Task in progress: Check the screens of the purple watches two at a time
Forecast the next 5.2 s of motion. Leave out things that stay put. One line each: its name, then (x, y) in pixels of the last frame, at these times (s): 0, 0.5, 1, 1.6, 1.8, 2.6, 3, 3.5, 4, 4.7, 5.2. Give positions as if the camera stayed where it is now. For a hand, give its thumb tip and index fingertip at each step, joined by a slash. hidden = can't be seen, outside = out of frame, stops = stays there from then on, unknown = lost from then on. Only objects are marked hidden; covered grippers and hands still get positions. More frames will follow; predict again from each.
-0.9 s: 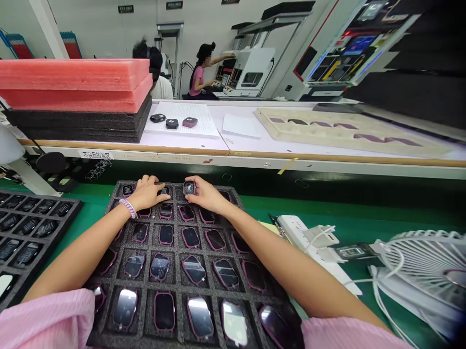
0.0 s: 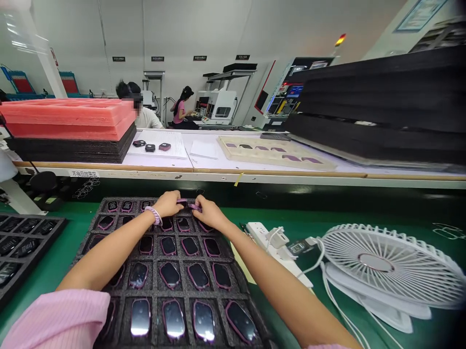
purple smartwatch: (182, 203) (147, 202) (144, 209) stops
purple smartwatch: (194, 206) (155, 204) (147, 208) (151, 207) stops
left hand: (184, 206)/(181, 202) (157, 206)/(151, 202) (151, 213)/(150, 208) (152, 215)/(151, 206) (150, 214)/(149, 205) (150, 214)/(149, 204) (150, 214)/(149, 204) (151, 215)/(151, 206) stops
right hand: (194, 210)/(194, 206) (158, 203)/(156, 199) (157, 216)/(151, 210) (160, 216)/(154, 208) stops

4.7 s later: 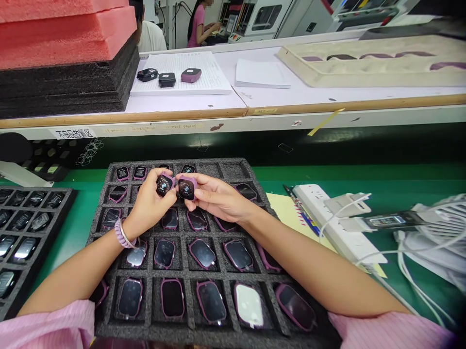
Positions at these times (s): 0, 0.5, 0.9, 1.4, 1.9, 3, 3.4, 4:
purple smartwatch: (165, 184) (165, 184) (162, 183) (170, 182) (172, 185) (173, 185) (175, 186) (176, 188)
left hand: (174, 188)/(169, 174) (175, 188)/(171, 174) (175, 186)/(168, 173) (173, 181)/(170, 170) (178, 187)/(174, 175) (176, 189)/(175, 176) (177, 184)/(176, 177) (176, 190)/(178, 179)

